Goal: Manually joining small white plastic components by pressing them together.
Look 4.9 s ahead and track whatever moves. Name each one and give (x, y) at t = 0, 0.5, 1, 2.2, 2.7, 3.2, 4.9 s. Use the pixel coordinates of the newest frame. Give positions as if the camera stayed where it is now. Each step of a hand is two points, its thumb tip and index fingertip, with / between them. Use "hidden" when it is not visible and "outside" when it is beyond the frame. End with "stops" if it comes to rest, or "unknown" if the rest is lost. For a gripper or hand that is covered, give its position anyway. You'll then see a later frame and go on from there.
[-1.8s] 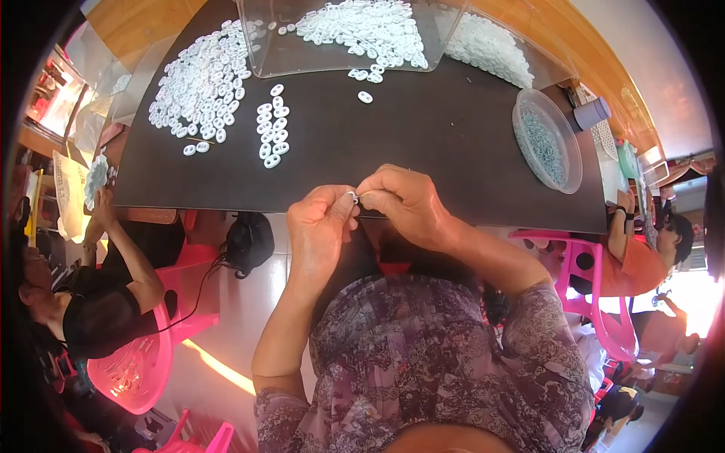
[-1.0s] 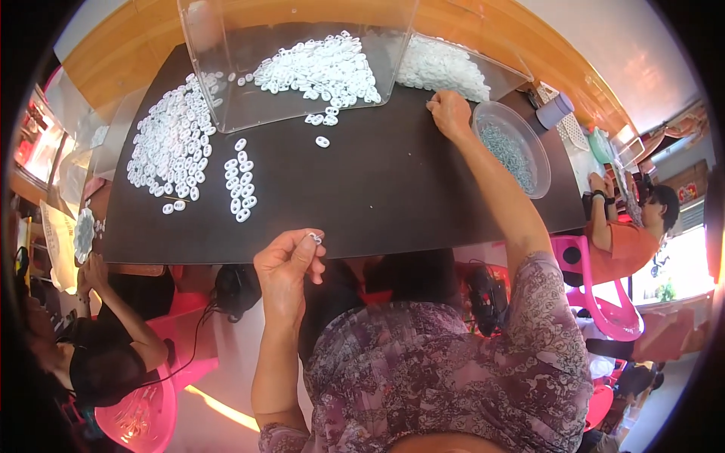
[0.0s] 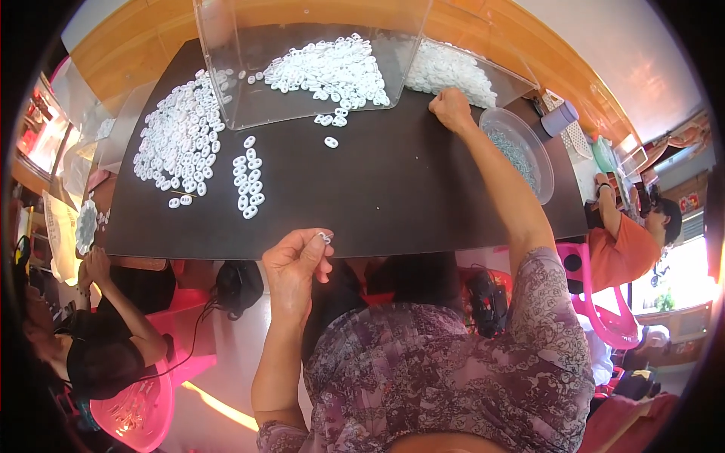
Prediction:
white oval plastic shell with spring: (325, 238) (326, 237) (323, 238) (315, 222) (322, 228) (321, 230) (334, 238)
white oval two-hole plastic cap: (331, 142) (331, 142) (331, 142) (336, 210) (337, 223) (342, 226) (334, 230)
left hand: (320, 235)/(328, 236) (321, 235)/(329, 235) (318, 236)/(326, 234) (308, 221)/(318, 216) (317, 226)/(327, 222) (315, 229)/(322, 222) (329, 236)/(336, 234)
right hand: (433, 105)/(437, 108) (371, 116)/(374, 118) (360, 129)/(361, 123) (345, 208)/(341, 198) (345, 222)/(337, 221) (348, 226)/(340, 216) (345, 232)/(340, 223)

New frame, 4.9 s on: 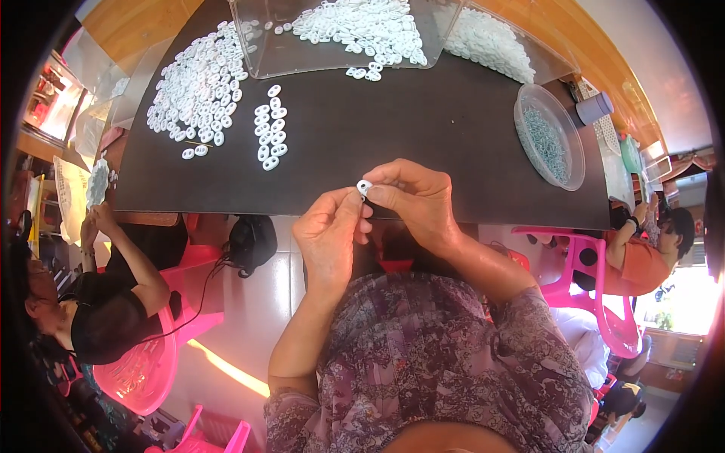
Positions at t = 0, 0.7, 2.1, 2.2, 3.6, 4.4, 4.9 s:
white oval plastic shell with spring: (361, 196) (357, 195) (381, 189) (382, 190) (392, 201) (383, 209) (380, 201)
white oval two-hole plastic cap: (364, 187) (361, 192) (381, 186) (382, 186) (391, 195) (383, 205) (378, 199)
left hand: (356, 193)/(364, 192) (357, 197)/(357, 180) (374, 190)/(373, 171) (376, 191)/(375, 171) (384, 196)/(383, 181) (372, 209)/(376, 194) (366, 200)/(373, 193)
right hand: (374, 191)/(369, 181) (374, 192)/(365, 189) (387, 199)/(391, 177) (388, 198)/(393, 176) (386, 211)/(400, 186) (380, 216)/(392, 199) (374, 210)/(385, 195)

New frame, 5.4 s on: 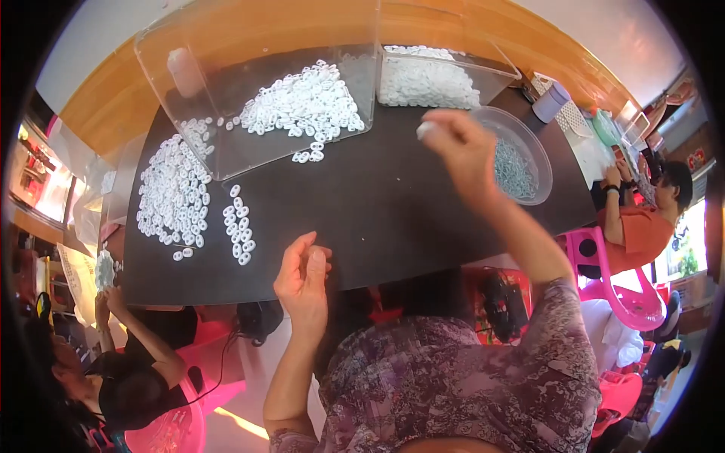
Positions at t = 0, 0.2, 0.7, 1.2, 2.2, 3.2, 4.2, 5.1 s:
white oval plastic shell with spring: (425, 131) (461, 50) hidden hidden hidden hidden hidden hidden
white oval two-hole plastic cap: (426, 129) (461, 49) hidden hidden hidden hidden hidden hidden
white oval plastic shell: hidden hidden hidden hidden (300, 154) (293, 167) (325, 221) (328, 243)
tiny metal spring: hidden hidden hidden hidden hidden hidden (335, 221) (334, 242)
left hand: (318, 248)/(314, 233) (308, 214)/(308, 206) (313, 166)/(319, 154) (318, 175)/(321, 164) (295, 172)/(296, 159) (284, 168)/(286, 162) (320, 218)/(320, 206) (324, 242)/(328, 238)
right hand: (429, 133)/(431, 124) (460, 52)/(463, 42) (421, 95)/(411, 85) (366, 150)/(341, 140) (359, 164)/(361, 160) (365, 171)/(364, 168) (344, 221)/(340, 216) (342, 240)/(339, 233)

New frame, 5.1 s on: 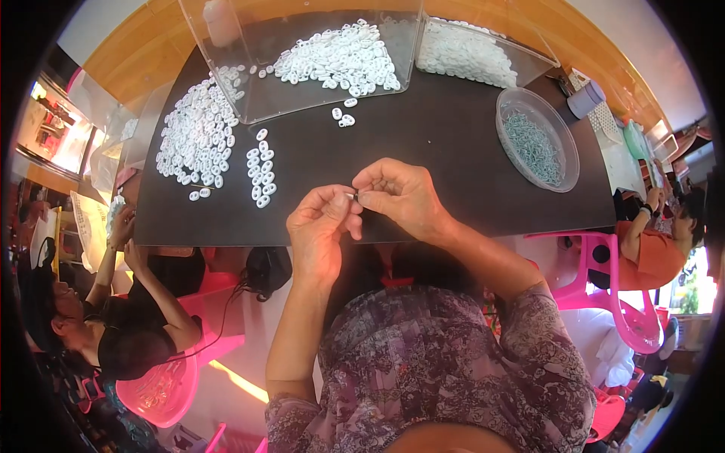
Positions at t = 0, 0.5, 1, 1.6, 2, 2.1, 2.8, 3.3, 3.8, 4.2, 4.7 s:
white oval plastic shell: (349, 196) (343, 204) (341, 209) (342, 214) (343, 216) (344, 217) (335, 211) stops
tiny metal spring: (356, 196) (351, 204) (350, 210) (348, 213) (348, 216) (350, 216) (342, 210) stops
left hand: (346, 194)/(349, 191) (344, 200)/(347, 201) (342, 209)/(347, 207) (341, 214)/(346, 211) (341, 217)/(343, 215) (341, 217)/(343, 214) (335, 211)/(339, 209) (333, 215)/(336, 212) stops
right hand: (364, 195)/(361, 188) (358, 203)/(356, 193) (356, 208)/(352, 196) (353, 214)/(351, 203) (354, 216)/(350, 204) (354, 214)/(351, 201) (349, 210)/(345, 195) stops

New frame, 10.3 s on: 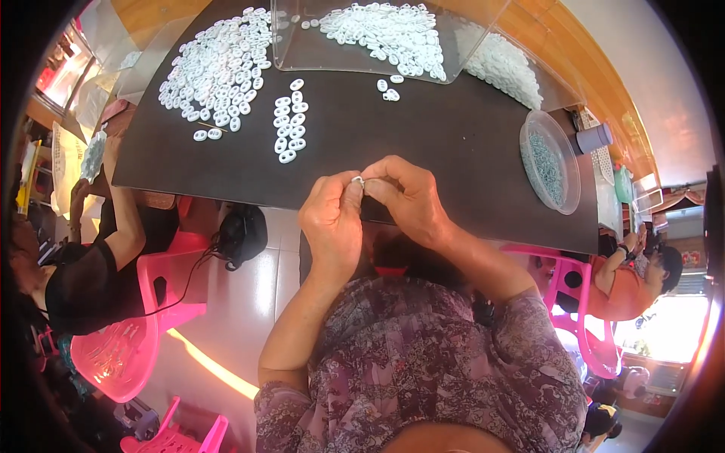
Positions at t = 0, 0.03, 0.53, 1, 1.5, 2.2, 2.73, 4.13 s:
white oval plastic shell: (358, 180) (358, 179) (358, 180) (367, 177) (365, 180) (368, 186) (371, 188) (364, 190)
tiny metal spring: (364, 182) (364, 182) (367, 183) (379, 180) (381, 179) (379, 187) (378, 187) (370, 191)
left hand: (356, 184)/(358, 179) (356, 183)/(358, 178) (357, 184)/(360, 180) (367, 182)/(369, 175) (364, 184)/(367, 175) (369, 191)/(370, 182) (368, 195)/(370, 187) (362, 194)/(362, 188)
right hand: (373, 182)/(369, 179) (371, 184)/(367, 180) (376, 183)/(370, 182) (387, 180)/(380, 176) (390, 178)/(382, 178) (386, 190)/(380, 184) (383, 192)/(378, 183) (376, 191)/(371, 186)

